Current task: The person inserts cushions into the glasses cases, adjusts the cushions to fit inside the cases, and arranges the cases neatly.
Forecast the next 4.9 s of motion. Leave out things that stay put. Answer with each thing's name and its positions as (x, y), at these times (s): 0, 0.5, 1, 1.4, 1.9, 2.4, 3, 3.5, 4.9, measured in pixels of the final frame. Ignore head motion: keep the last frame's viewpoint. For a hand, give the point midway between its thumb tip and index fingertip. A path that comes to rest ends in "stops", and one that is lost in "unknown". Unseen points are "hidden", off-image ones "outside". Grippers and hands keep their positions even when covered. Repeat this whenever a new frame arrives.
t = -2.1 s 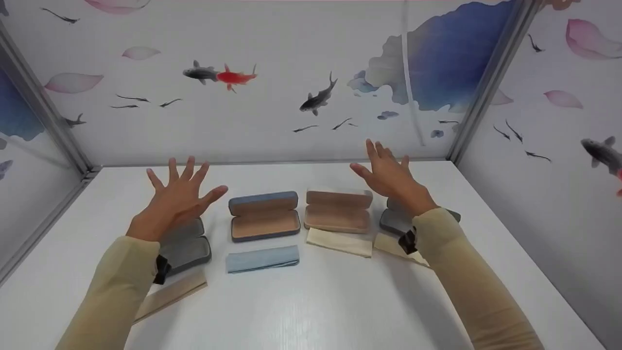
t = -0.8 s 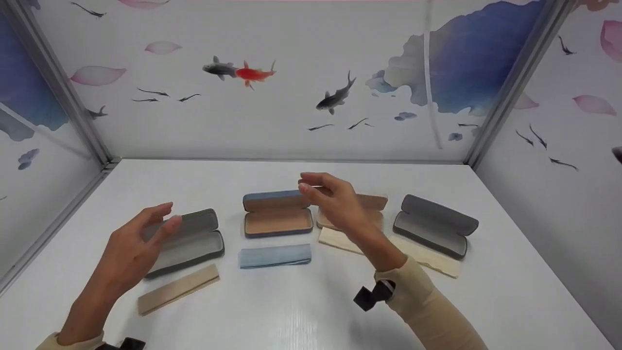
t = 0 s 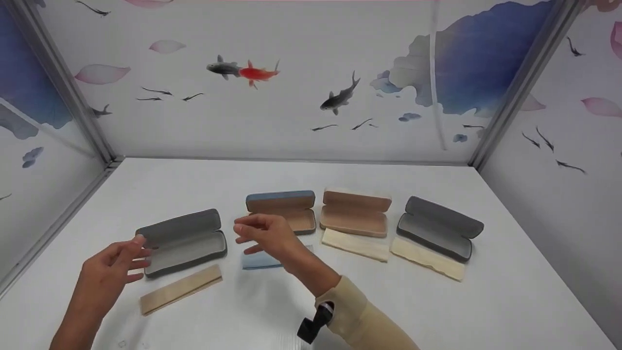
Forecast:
tan folded cloth: (182, 289) (182, 289) (182, 289) (182, 288) (181, 290) (181, 283) (178, 263) (183, 253) (184, 253)
left hand: (153, 241) (143, 264) (153, 286) (155, 298) (156, 298) (153, 287) (147, 267) (154, 258) (159, 258)
right hand: (242, 226) (224, 247) (222, 260) (218, 269) (219, 272) (221, 266) (218, 248) (223, 236) (222, 235)

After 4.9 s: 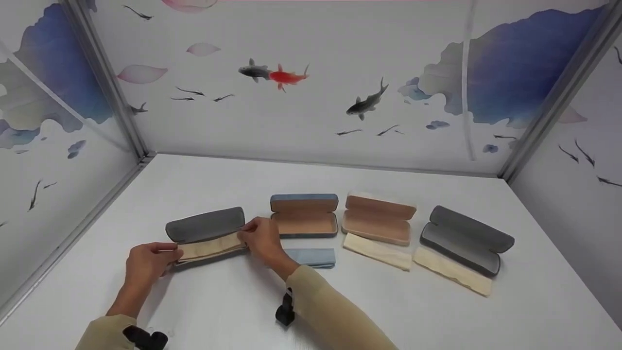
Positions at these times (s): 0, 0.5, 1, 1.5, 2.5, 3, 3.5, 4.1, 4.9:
left hand: (186, 251) (164, 232) (166, 219) (181, 223) (178, 232) (181, 237) (182, 242) (184, 248) (186, 252)
right hand: (246, 233) (247, 218) (245, 203) (244, 205) (248, 212) (246, 225) (246, 232) stops

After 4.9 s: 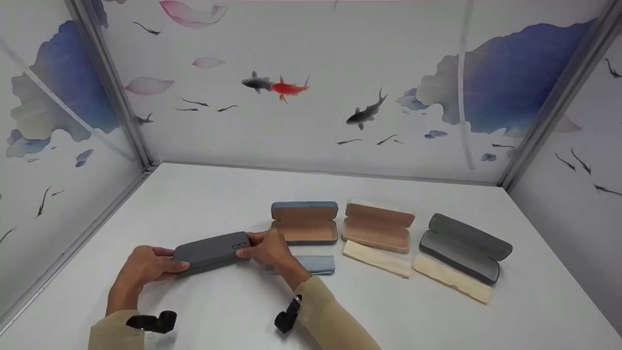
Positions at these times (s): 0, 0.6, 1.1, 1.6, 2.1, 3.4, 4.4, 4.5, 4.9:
light blue folded cloth: (312, 264) (312, 264) (312, 264) (312, 264) (312, 264) (298, 268) (293, 247) (294, 244) (295, 237)
left hand: (188, 258) (183, 239) (219, 216) (248, 212) (272, 233) (276, 259) (270, 240) (270, 240) (271, 235)
right hand: (247, 243) (247, 232) (274, 205) (318, 211) (329, 232) (329, 263) (327, 242) (326, 242) (327, 232)

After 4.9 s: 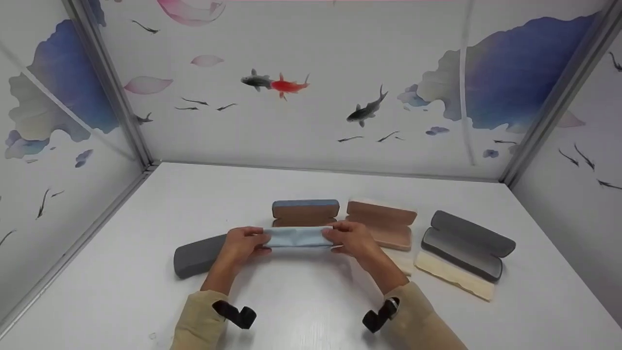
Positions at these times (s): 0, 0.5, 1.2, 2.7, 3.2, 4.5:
light blue folded cloth: (297, 236) (300, 224) (304, 219) (305, 228) stops
left hand: (273, 234) (274, 223) (280, 218) (282, 225) (282, 226) (282, 207)
right hand: (328, 230) (332, 217) (336, 211) (337, 221) (338, 221) (341, 198)

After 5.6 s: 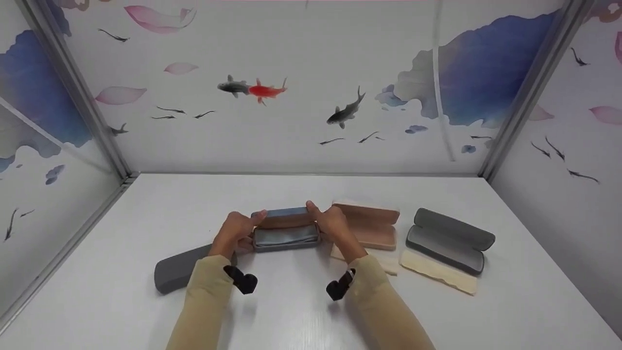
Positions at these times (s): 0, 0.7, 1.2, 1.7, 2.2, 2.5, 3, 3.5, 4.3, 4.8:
left hand: (262, 219) (263, 226) (263, 227) (264, 230) (263, 233) (263, 235) (264, 235) (273, 216) (336, 219) (344, 234)
right hand: (318, 212) (320, 223) (319, 225) (315, 226) (317, 226) (318, 229) (316, 229) (334, 213) (385, 224) (395, 240)

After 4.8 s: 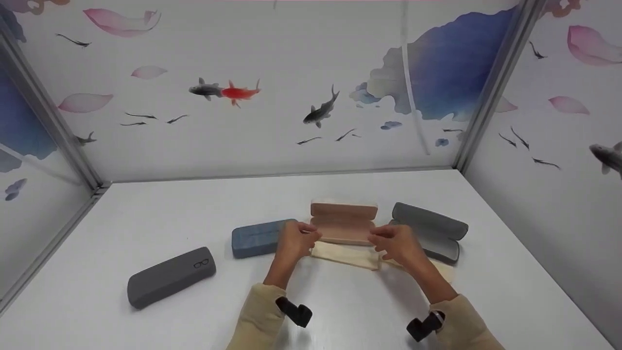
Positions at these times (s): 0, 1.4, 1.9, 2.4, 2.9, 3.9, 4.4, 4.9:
cream folded cloth: (345, 255) (341, 257) (340, 254) (339, 249) (335, 237) (339, 221) (340, 226) (342, 225)
left hand: (323, 233) (318, 254) (318, 248) (320, 239) (317, 228) (317, 216) stops
right hand: (374, 235) (373, 257) (373, 253) (372, 247) (371, 233) (374, 215) (374, 220) (374, 222)

